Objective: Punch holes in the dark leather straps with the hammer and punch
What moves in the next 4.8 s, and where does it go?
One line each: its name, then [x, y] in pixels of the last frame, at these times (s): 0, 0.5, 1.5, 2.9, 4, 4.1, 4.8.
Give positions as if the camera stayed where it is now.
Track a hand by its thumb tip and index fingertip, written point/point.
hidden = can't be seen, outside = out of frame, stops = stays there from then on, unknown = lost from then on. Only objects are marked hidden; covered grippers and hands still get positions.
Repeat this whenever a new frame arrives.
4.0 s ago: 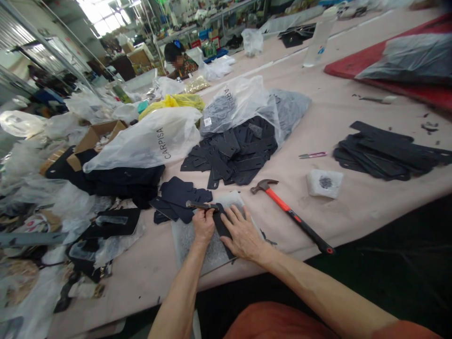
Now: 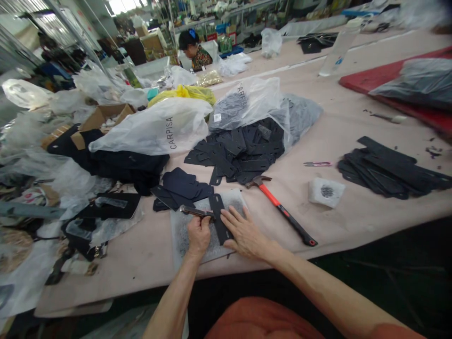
claw hammer with red and black handle: [281, 208] [281, 208] [279, 205] [278, 204] [289, 216] stops
metal hole punch: [197, 213] [201, 207] [212, 208] [216, 207] [195, 213] [193, 211] [200, 214]
dark leather strap: [221, 219] [214, 200] [213, 198] [213, 198] [214, 201] [214, 200] [245, 145]
right hand: [225, 240]/[220, 215] [227, 218]/[219, 206] [272, 207]/[273, 201] [272, 210]/[280, 220] [223, 208]/[221, 197] [216, 201]/[219, 189] [192, 178]/[196, 170]

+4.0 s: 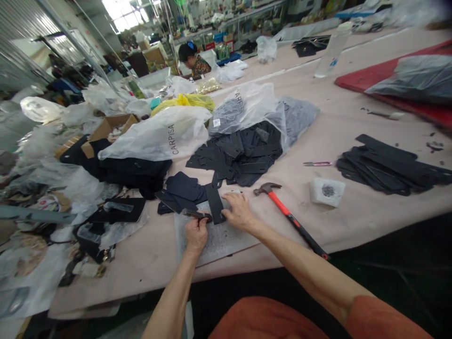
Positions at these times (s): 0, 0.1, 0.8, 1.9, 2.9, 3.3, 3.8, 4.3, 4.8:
claw hammer with red and black handle: [288, 216] [288, 216] [288, 216] [288, 216] [288, 216] [288, 216] [279, 219] [247, 196] [253, 206]
metal hole punch: [197, 215] [194, 214] [202, 216] [198, 214] [203, 202] [211, 201] [215, 200] stops
dark leather strap: [215, 203] [215, 203] [243, 149] stops
left hand: [203, 217]/[206, 214] [203, 217]/[207, 214] [203, 220]/[207, 216] [203, 218]/[207, 214] [211, 204]/[214, 201] stops
right hand: [223, 210]/[221, 199] [217, 203]/[219, 192] [193, 182]/[197, 173] [229, 230]/[231, 225] [221, 232]/[221, 213] [228, 229]/[225, 215] [274, 220]/[277, 224] [248, 196]/[256, 200] [250, 208]/[260, 213]

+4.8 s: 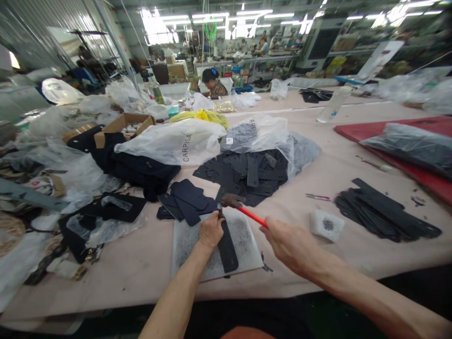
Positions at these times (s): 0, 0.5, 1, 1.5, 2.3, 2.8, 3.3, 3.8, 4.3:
claw hammer with red and black handle: [268, 227] [281, 229] [287, 238] [287, 238] [287, 238] [287, 238] [286, 249] [287, 240] [286, 246]
metal hole punch: [220, 213] [220, 212] [201, 206] [208, 222] [213, 223] [219, 225] [223, 226] stops
dark leather strap: [227, 247] [227, 247] [225, 243] [220, 218] stops
left hand: [219, 219]/[221, 217] [219, 218]/[221, 218] [208, 210]/[209, 211] [217, 228]/[220, 225] [222, 228]/[224, 226] [223, 230]/[226, 226] [223, 231]/[226, 228] stops
right hand: [266, 228]/[274, 235] [268, 236]/[266, 226] [231, 271]/[227, 238] [228, 238]/[224, 216] [234, 235]/[227, 221] [256, 229]/[254, 216] [276, 235]/[277, 239] [282, 240]/[291, 249] [277, 245]/[285, 252]

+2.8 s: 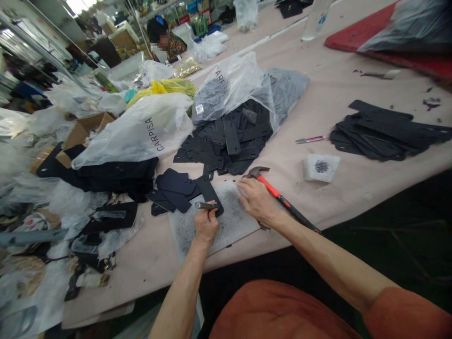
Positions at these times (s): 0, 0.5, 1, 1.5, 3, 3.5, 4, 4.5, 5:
claw hammer with red and black handle: [280, 198] [274, 210] [254, 212] [267, 211] [278, 196] [278, 196] [278, 196] [278, 196] [273, 194]
metal hole punch: [207, 206] [212, 206] [215, 206] [214, 206] [192, 214] [198, 204] stops
left hand: [212, 209]/[215, 204] [213, 210]/[215, 206] [213, 211]/[215, 209] [213, 211]/[215, 208] [198, 215]/[201, 211] [205, 209]/[208, 205] stops
right hand: [243, 199]/[239, 187] [262, 199]/[264, 202] [246, 215]/[260, 220] [257, 213]/[268, 216] [220, 209]/[213, 203] [221, 211]/[217, 211] [226, 202]/[222, 203] [220, 197]/[221, 196] [271, 214]/[270, 210]

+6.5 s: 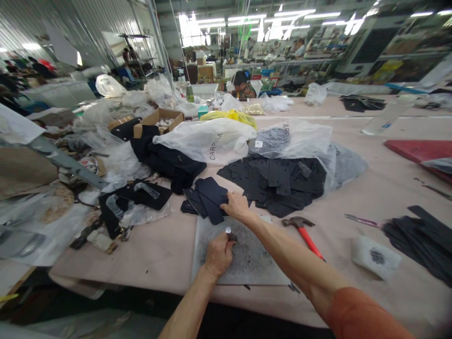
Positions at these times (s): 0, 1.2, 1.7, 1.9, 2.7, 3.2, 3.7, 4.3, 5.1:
metal hole punch: [230, 235] [225, 230] [225, 230] [224, 229] [225, 229] [225, 230] [225, 230] [232, 219] [238, 224]
dark leather strap: [216, 196] [250, 247] [246, 248] [241, 250] [272, 235] [254, 244] [245, 256] stops
left hand: [230, 242]/[235, 238] [230, 238]/[233, 233] [230, 237]/[233, 233] [230, 238]/[233, 233] [230, 237]/[232, 233] [230, 237]/[233, 233] [231, 236]/[233, 233] [241, 227]/[243, 225] [243, 228]/[244, 226]
right hand: [222, 205]/[228, 198] [266, 230]/[256, 227] [258, 229]/[248, 222] [259, 228]/[253, 227] [300, 256]/[295, 257] [256, 282]/[253, 280] [247, 262]/[250, 238] stops

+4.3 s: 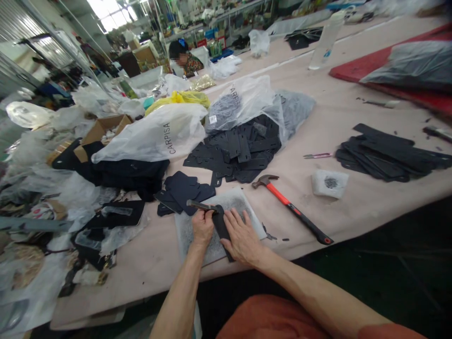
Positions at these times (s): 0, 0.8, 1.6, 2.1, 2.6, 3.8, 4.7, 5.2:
claw hammer with red and black handle: [290, 205] [290, 205] [284, 214] [267, 183] [256, 203] [287, 204] stops
metal hole punch: [201, 206] [210, 207] [214, 204] [215, 204] [215, 204] [193, 207] [201, 213] [202, 212]
left hand: [211, 210]/[213, 207] [214, 210]/[216, 207] [215, 212]/[217, 208] [215, 212]/[217, 208] [215, 212]/[217, 210] [203, 210]/[205, 211] [208, 219]/[210, 213] [208, 218]/[210, 212]
right hand: [221, 241]/[223, 217] [223, 241]/[224, 217] [277, 220]/[280, 218] [255, 197]/[261, 202] [255, 212]/[265, 217] [229, 266]/[222, 225] [216, 207]/[214, 205] [216, 205]/[215, 207]

